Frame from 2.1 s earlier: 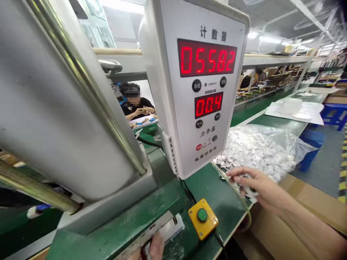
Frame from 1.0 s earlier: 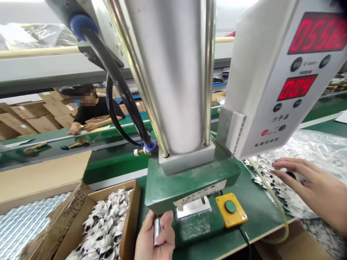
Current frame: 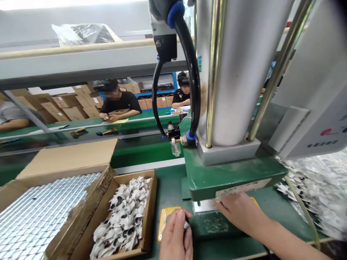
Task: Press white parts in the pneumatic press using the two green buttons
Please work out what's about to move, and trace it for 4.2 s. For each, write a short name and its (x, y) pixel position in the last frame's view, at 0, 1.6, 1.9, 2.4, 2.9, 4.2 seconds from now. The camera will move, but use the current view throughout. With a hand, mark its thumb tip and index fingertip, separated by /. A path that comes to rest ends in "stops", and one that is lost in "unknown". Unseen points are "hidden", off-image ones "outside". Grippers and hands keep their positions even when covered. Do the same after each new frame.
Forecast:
stack of shiny metal rings: (185, 225) (187, 251) outside outside (213, 204) (196, 230)
white plastic part: hidden (220, 199) (201, 219) hidden hidden hidden
left hand: (180, 210)/(190, 220) (184, 220)/(195, 224) (180, 239)/(191, 243) (162, 246)/(180, 247) (213, 187)/(215, 190) (193, 199)/(196, 202)
right hand: (220, 198)/(219, 206) (213, 191)/(226, 207) (193, 212)/(190, 212) (143, 207)/(142, 207) (341, 183)/(326, 179) (268, 189)/(264, 182)

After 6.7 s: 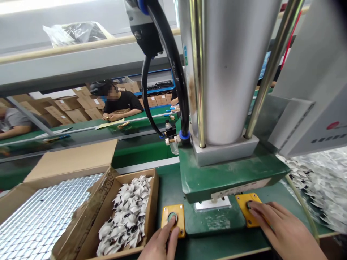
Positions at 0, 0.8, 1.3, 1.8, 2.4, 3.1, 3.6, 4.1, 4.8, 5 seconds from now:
stack of shiny metal rings: hidden hidden (213, 205) (204, 230) hidden hidden hidden hidden (189, 238) (186, 256)
white plastic part: hidden hidden hidden (237, 198) hidden hidden hidden hidden (214, 207) (186, 215)
right hand: (255, 216)/(251, 207) (210, 192)/(208, 199) (274, 173)/(268, 170) (244, 202)/(234, 195) (216, 194)/(224, 210) (219, 194)/(223, 207) (260, 217)/(253, 200) (255, 214)/(249, 206) (209, 197)/(211, 211) (183, 228)/(178, 205)

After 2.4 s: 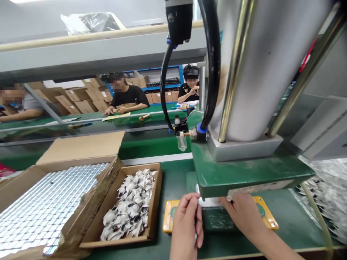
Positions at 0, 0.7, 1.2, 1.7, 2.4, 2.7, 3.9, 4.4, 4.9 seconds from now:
stack of shiny metal rings: hidden hidden hidden hidden (194, 232) (189, 249) hidden hidden (204, 207)
white plastic part: hidden hidden hidden hidden (220, 205) (192, 210) hidden hidden hidden
left hand: (196, 197)/(200, 196) (208, 182)/(213, 180) (173, 220)/(174, 211) (167, 209)/(169, 207) (197, 226)/(190, 212) (184, 231)/(195, 229) (206, 176)/(212, 183) unknown
right hand: (221, 193)/(228, 209) (224, 193)/(227, 206) (265, 220)/(258, 203) (260, 216)/(254, 208) (215, 194)/(217, 208) (189, 221)/(183, 199) (311, 186)/(303, 185) (291, 181)/(284, 173) (247, 191)/(237, 187)

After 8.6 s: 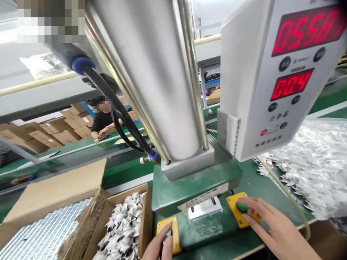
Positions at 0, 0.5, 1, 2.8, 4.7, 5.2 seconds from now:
right hand: (248, 218)/(240, 203) (202, 178)/(198, 184) (241, 181)/(235, 180) unknown

